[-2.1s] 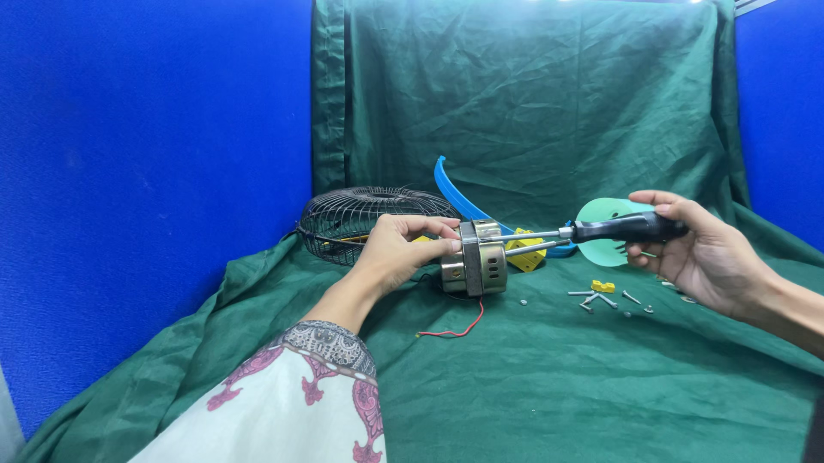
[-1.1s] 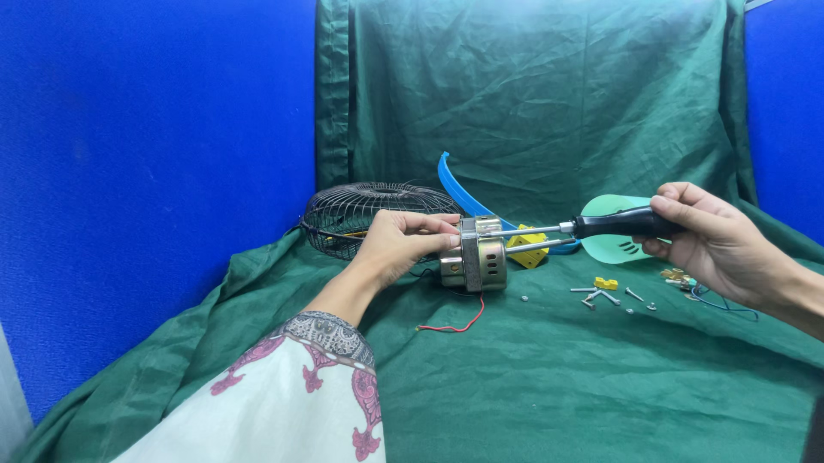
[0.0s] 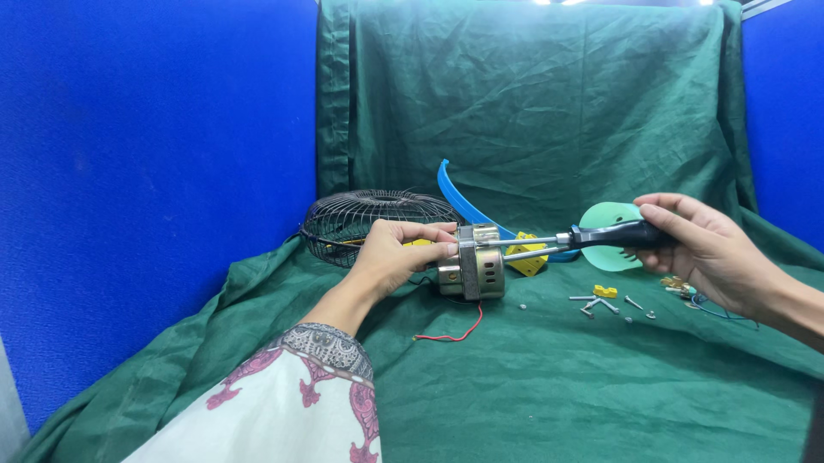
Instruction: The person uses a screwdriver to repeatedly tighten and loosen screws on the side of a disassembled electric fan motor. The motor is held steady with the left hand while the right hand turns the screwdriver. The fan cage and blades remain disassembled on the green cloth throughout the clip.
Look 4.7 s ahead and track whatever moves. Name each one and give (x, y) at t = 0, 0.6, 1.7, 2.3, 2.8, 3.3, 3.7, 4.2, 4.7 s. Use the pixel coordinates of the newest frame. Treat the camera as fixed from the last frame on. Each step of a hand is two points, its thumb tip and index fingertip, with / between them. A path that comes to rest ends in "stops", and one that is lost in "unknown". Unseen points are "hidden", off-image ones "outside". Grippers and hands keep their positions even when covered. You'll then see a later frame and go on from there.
black-handled screwdriver: (595, 237) (595, 239) (610, 230) (596, 237) (593, 232) (591, 231) (588, 232) (587, 216) (582, 214)
right hand: (654, 211)/(634, 209) (645, 213)/(625, 214) (700, 185)/(659, 231) (649, 209)/(606, 220) (649, 223)/(630, 203) (641, 234)/(621, 206) (645, 206)/(634, 204) (652, 196)/(644, 172) (653, 196)/(645, 171)

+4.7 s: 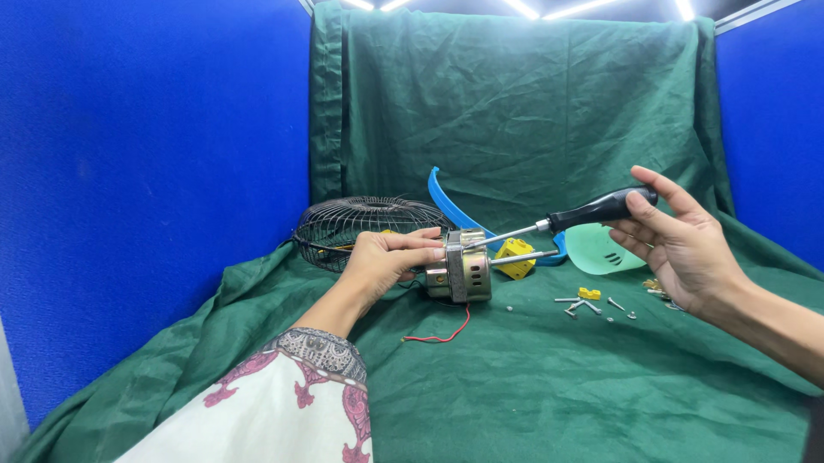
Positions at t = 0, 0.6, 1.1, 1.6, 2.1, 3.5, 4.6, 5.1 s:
black-handled screwdriver: (572, 217) (573, 229) (583, 224) (587, 236) (582, 226) (585, 231) (578, 226) (579, 217)
right hand: (641, 200)/(633, 175) (650, 214)/(632, 210) (642, 221)/(608, 206) (637, 219)/(601, 231) (635, 185)/(593, 215) (624, 229)/(597, 198) (622, 207)/(606, 213) (619, 180)/(598, 202)

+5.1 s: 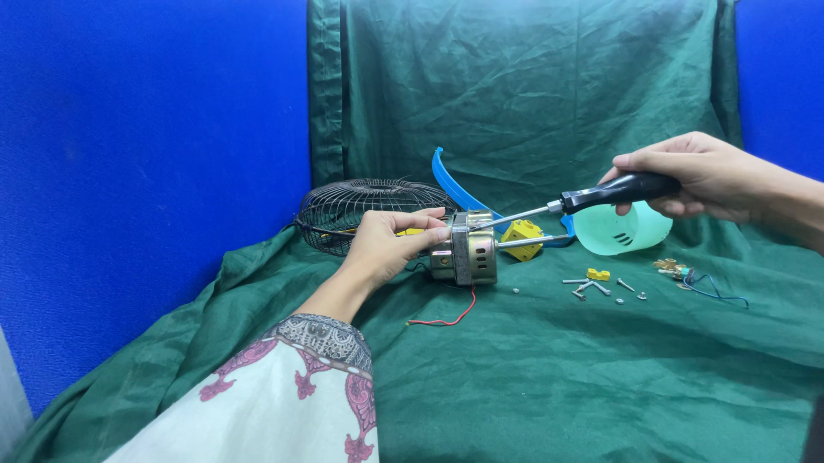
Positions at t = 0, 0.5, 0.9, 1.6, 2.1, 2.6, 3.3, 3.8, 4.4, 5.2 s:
black-handled screwdriver: (583, 199) (583, 219) (580, 199) (585, 209) (582, 204) (580, 217) (575, 210) (572, 218) (579, 206) (576, 236)
left hand: (443, 234)/(443, 228) (438, 232)/(441, 227) (445, 232)/(445, 226) (440, 239)/(444, 231) (442, 231)/(444, 228) (439, 234)/(442, 230) (433, 231)/(433, 226) (432, 232)/(434, 220) (440, 232)/(436, 228) (460, 231)/(464, 218)
right hand: (625, 160)/(603, 184) (622, 238)/(609, 223) (623, 166)/(605, 154) (622, 225)/(597, 194) (631, 195)/(615, 174) (614, 227)/(598, 192) (608, 193)/(609, 214) (606, 187)/(589, 201) (620, 171)/(597, 181) (619, 235)/(586, 201)

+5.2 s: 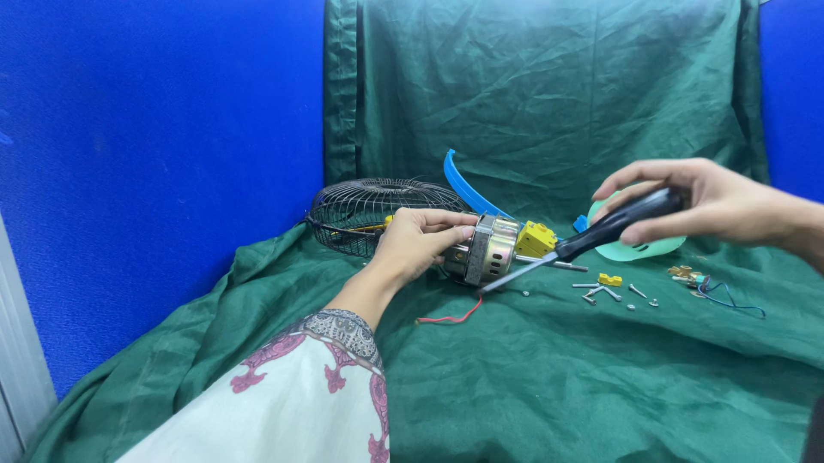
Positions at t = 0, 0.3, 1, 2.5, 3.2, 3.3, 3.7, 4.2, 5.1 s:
black-handled screwdriver: (590, 239) (581, 270) (587, 239) (611, 252) (601, 226) (602, 224) (597, 227) (600, 238) (616, 291)
left hand: (472, 231)/(476, 218) (474, 230)/(474, 222) (459, 227)/(458, 223) (461, 229)/(459, 223) (456, 227)/(460, 215) (456, 228)/(459, 216) (453, 226)/(455, 215) (468, 226)/(461, 221) (449, 229)/(428, 212)
right hand: (634, 240)/(601, 205) (632, 274)/(585, 243) (612, 245)/(607, 247) (640, 216)/(602, 253) (644, 215)/(624, 211) (650, 229)/(632, 206) (633, 221)/(618, 198) (625, 253)/(616, 245) (614, 275)/(602, 267)

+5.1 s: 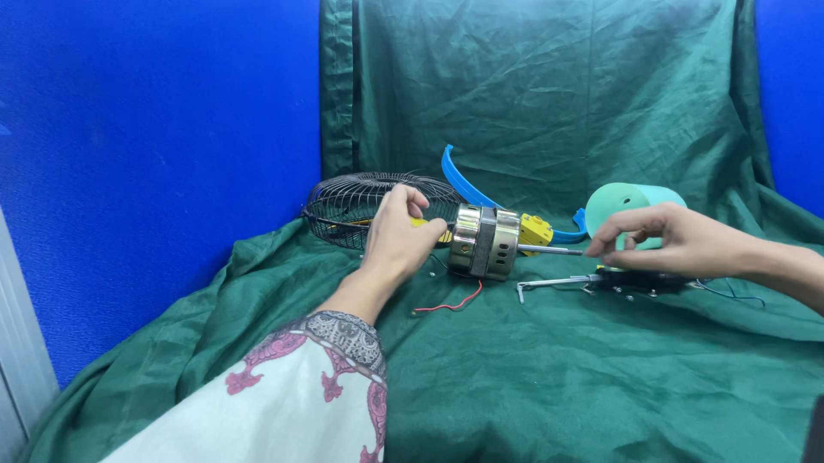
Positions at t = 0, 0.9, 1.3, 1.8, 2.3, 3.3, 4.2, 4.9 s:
black-handled screwdriver: (609, 279) (613, 280) (613, 280) (613, 280) (613, 280) (613, 277) (598, 242) (633, 241)
metal fan motor with red wire: (484, 242) (484, 242) (484, 242) (489, 242) (497, 233) (494, 236) (485, 243) (519, 248)
long metal screw: (520, 293) (540, 233) (581, 213) (584, 262) (597, 293) stops
left hand: (442, 220)/(421, 203) (543, 238)/(541, 226) (525, 138)/(507, 146) (526, 236)/(466, 221) (531, 266)/(471, 199) (521, 286)/(493, 197) (485, 232)/(484, 210) (538, 256)/(521, 219)
right hand: (608, 263)/(596, 255) (557, 227)/(528, 225) (597, 221)/(582, 214) (584, 248)/(575, 246) (575, 249)/(562, 240) (635, 291)/(624, 273) (609, 258)/(587, 239) (643, 249)/(628, 245)

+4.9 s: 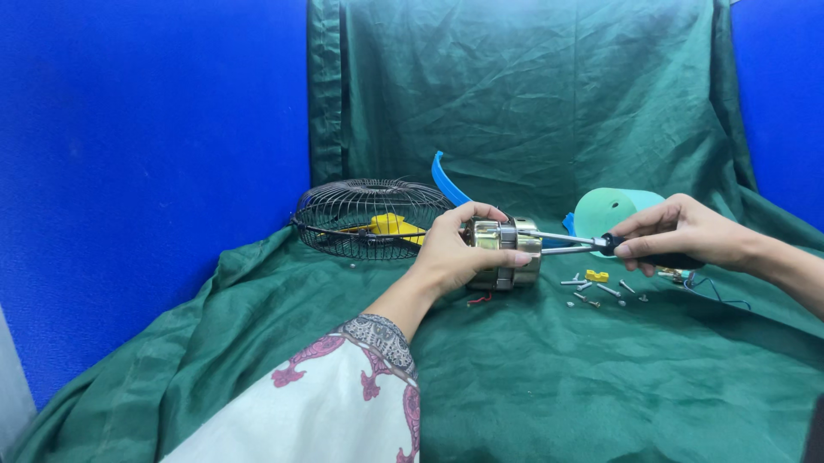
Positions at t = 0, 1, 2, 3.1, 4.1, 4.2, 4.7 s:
black-handled screwdriver: (612, 244) (602, 231) (614, 226) (606, 211) (609, 218) (607, 218) (606, 227)
left hand: (522, 261)/(504, 225) (492, 235)/(491, 225) (484, 232)/(483, 223) (481, 236)/(478, 225) (479, 232)/(475, 222) (477, 232)/(474, 224) (476, 238)/(476, 228)
right hand: (621, 251)/(607, 247) (614, 248)/(586, 228) (639, 245)/(626, 228) (658, 187)/(648, 161) (662, 182)/(637, 213) (663, 193)/(635, 212) (664, 191)/(621, 217)

